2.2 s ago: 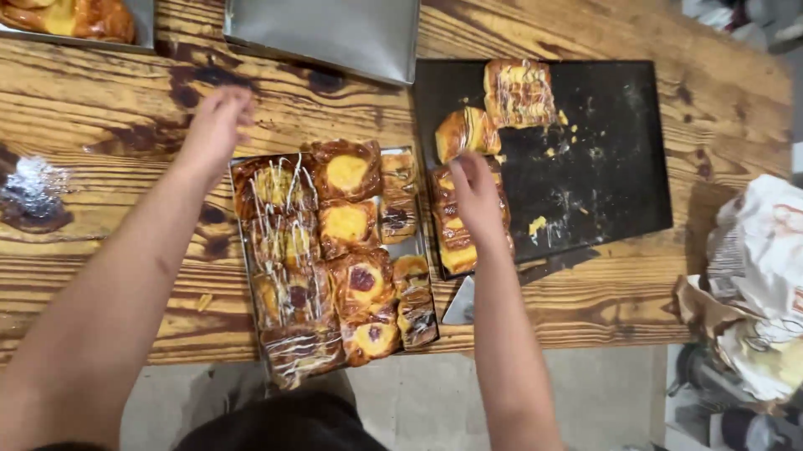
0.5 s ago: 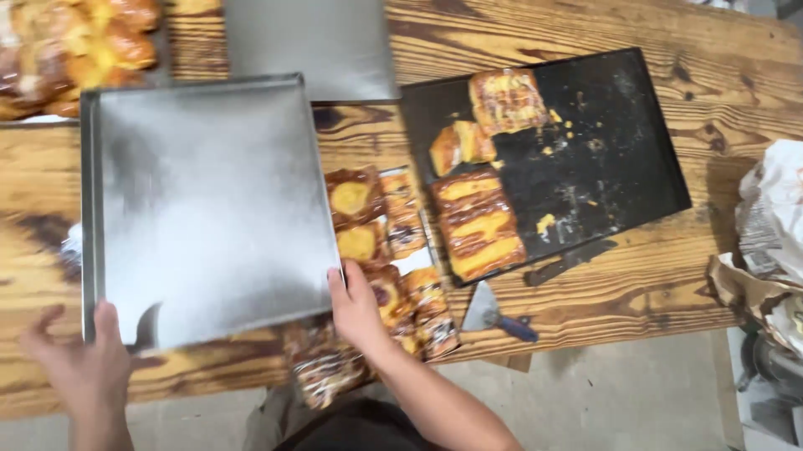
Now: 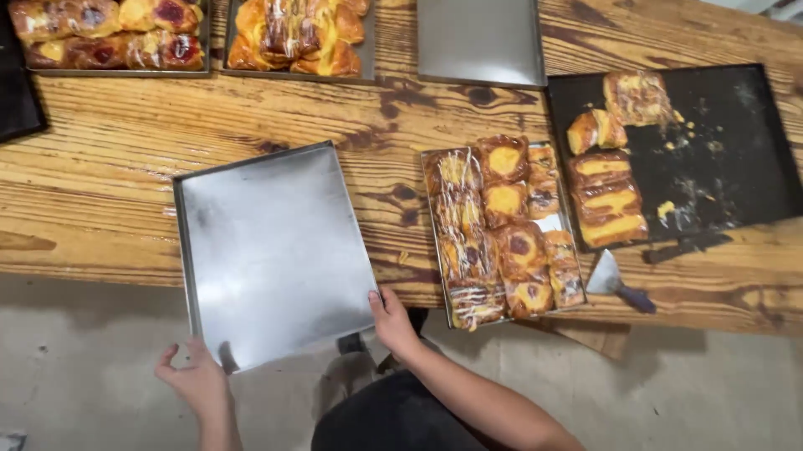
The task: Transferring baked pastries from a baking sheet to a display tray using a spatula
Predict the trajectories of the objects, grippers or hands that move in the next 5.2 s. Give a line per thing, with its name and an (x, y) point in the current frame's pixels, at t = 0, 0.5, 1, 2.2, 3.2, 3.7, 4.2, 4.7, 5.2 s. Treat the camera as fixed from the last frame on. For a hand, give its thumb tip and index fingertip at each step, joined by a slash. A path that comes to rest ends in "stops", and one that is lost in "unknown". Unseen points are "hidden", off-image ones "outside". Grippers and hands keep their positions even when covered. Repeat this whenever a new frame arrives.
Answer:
silver metal display tray: (276, 257) (276, 227) (287, 219) stops
blue-handled metal spatula: (617, 286) (617, 286) (609, 283) (656, 234) (676, 198) (409, 201) (343, 170) (355, 212) (332, 219)
custard-striped pastry slab: (607, 198) (607, 198) (607, 198) (610, 200) (614, 178) (350, 253) (276, 250) (288, 249) (275, 264)
left hand: (190, 341)/(178, 352) (176, 326)/(206, 320) unknown
right hand: (371, 292)/(363, 290) (525, 320)/(527, 308) (631, 302)/(640, 283) (667, 246)/(665, 235) (682, 204)/(673, 197) (436, 211)/(423, 197) (349, 190)/(350, 168) (355, 233)/(367, 215) (339, 236)/(345, 220)

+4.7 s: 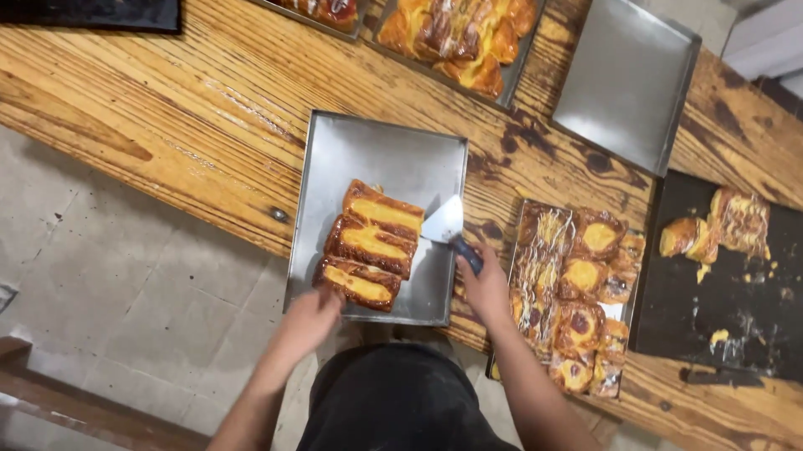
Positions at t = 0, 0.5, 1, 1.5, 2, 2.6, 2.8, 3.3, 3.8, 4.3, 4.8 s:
blue-handled metal spatula: (453, 238) (426, 233) (418, 267) (642, 322) (727, 273) (762, 264) (773, 284) (555, 284) (372, 214) (431, 176) (590, 256)
custard-striped pastry slab: (371, 244) (354, 254) (347, 254) stops
square icing-drizzled pastry slab: (740, 222) (740, 222) (740, 222) (740, 222) (740, 222) (773, 229) (772, 244) (529, 241) (361, 152) (365, 153) (367, 164)
left hand: (346, 298)/(346, 306) (348, 287)/(309, 255) (344, 285)/(308, 257) (485, 275)/(480, 241) (734, 209)/(714, 201) (776, 198)/(770, 205) (774, 209)/(756, 208) (492, 221)/(492, 213) (345, 109)/(344, 105) (366, 119)/(349, 107) (402, 191)/(400, 174)
right hand: (452, 263)/(465, 248) (431, 256)/(440, 241) (428, 287)/(434, 272) (648, 341)/(648, 330) (725, 290)/(721, 287) (765, 264)/(762, 259) (769, 282)/(776, 275) (553, 290)/(558, 271) (387, 230)/(385, 216) (434, 197)/(441, 182) (589, 284)/(604, 264)

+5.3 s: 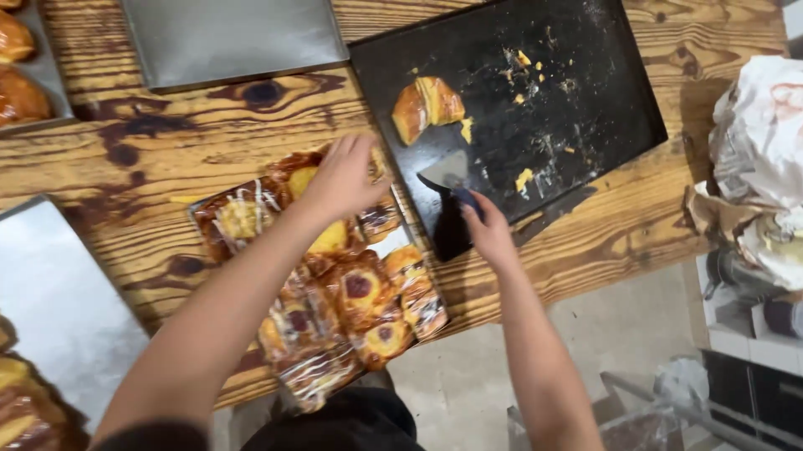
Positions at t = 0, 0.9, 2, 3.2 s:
blue-handled metal spatula: (457, 188) (258, 266) (265, 386) (224, 387)
small golden custard pastry: (427, 108) (215, 225) (45, 264) (45, 264)
left hand: (388, 191)/(374, 140) (213, 287)/(143, 234) (91, 443)/(92, 417) outside
right hand: (466, 206)/(470, 191) (274, 294)/(266, 254) (279, 425)/(285, 389) (252, 408)/(244, 378)

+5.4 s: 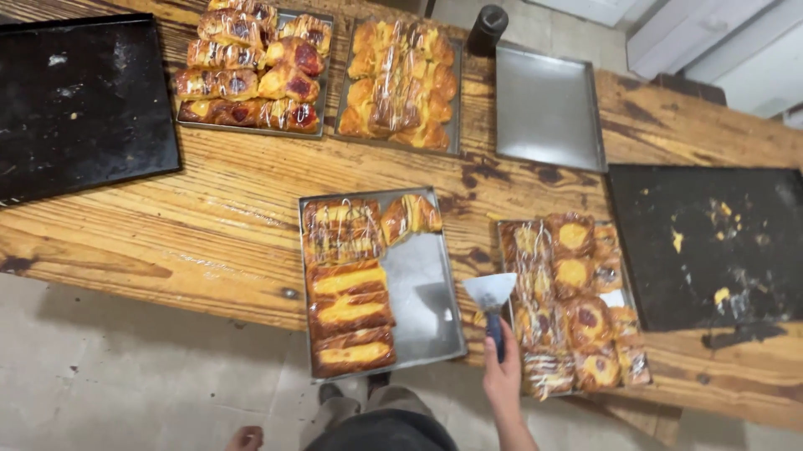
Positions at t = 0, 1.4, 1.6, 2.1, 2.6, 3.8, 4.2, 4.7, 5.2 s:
blue-handled metal spatula: (492, 311) (213, 232) (214, 213) (265, 115) (272, 101) (274, 107) (271, 98) (289, 125) (416, 330)
joined pair of jam-and-custard pastries: (291, 69) (291, 69) (291, 69) (291, 69) (291, 69) (278, 62) (275, 58) (295, 76) (416, 283)
left hand: (265, 426)/(267, 424) (150, 326)/(163, 324) (112, 312)/(136, 322) (223, 4)/(235, 19) (285, 12)/(284, 12) (295, 16)/(290, 31) (292, 29)/(291, 49) (304, 31)/(305, 54) (437, 244)/(434, 257)
right hand: (490, 341)/(501, 321) (218, 256)/(228, 237) (219, 235)/(231, 219) (256, 130)/(275, 126) (263, 109)/(281, 113) (264, 116)/(280, 115) (256, 110)/(277, 110) (275, 144)/(296, 139) (408, 343)/(427, 342)

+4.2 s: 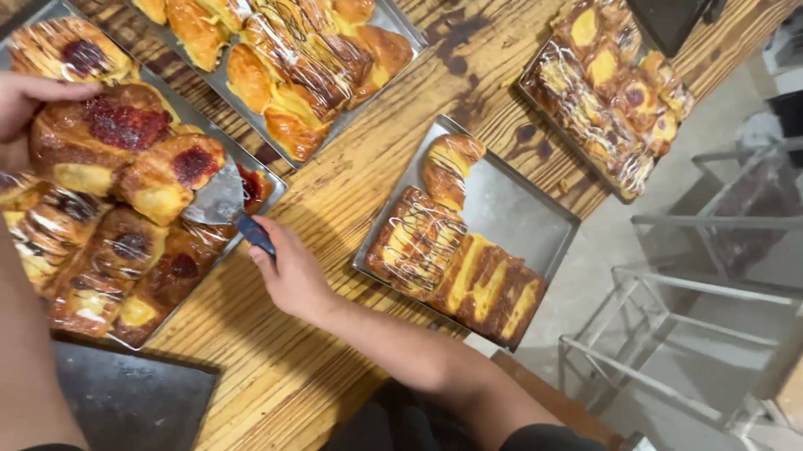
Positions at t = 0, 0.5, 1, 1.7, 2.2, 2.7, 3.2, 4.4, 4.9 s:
blue-handled metal spatula: (238, 218) (326, 234) (556, 252) (539, 239) (540, 242) (565, 231) (195, 125) (565, 236) (585, 214)
joined pair of jam-and-custard pastries: (125, 148) (221, 161) (518, 213) (507, 207) (490, 197) stops
oblong icing-drizzled jam pastry: outside outside outside outside outside outside outside (506, 253) (554, 227)
left hand: (95, 90)/(125, 115) (172, 98)/(202, 124) (527, 173)/(515, 180) (519, 192)/(505, 169) (455, 212)/(446, 145) (391, 183)/(368, 142) outside (496, 261)/(489, 230) (561, 239)/(549, 218)
right hand: (252, 251)/(255, 219) (359, 276)/(355, 241) (586, 273)/(585, 253) (584, 263)/(577, 240) (576, 265)/(569, 242) (594, 263)/(592, 238) (181, 172)/(164, 135) (582, 283)/(587, 258) (615, 248)/(618, 226)

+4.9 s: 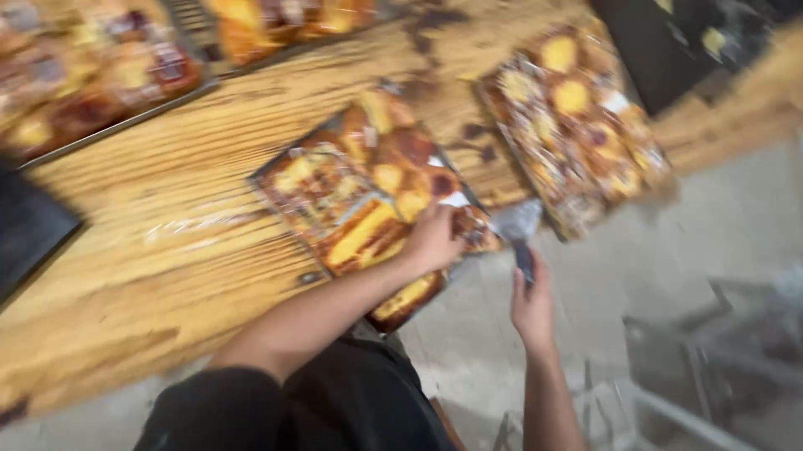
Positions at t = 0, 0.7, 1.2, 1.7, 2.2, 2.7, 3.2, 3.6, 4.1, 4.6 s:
blue-handled metal spatula: (518, 241) (334, 166) (112, 22) (95, 16) (114, 15) (175, 203) (209, 243) (214, 236) stops
left hand: (463, 236)/(460, 213) (55, 196)/(62, 181) outside outside outside outside (98, 276)/(112, 280) (212, 325)/(218, 313) (231, 433)/(231, 433) outside
right hand: (519, 267)/(531, 248) (334, 193)/(341, 168) (94, 24)/(89, 8) outside (102, 21)/outside (176, 221)/(180, 196) (233, 308)/(231, 266) (358, 373)/(350, 358) (381, 364)/(372, 357) (293, 371)/(288, 368)

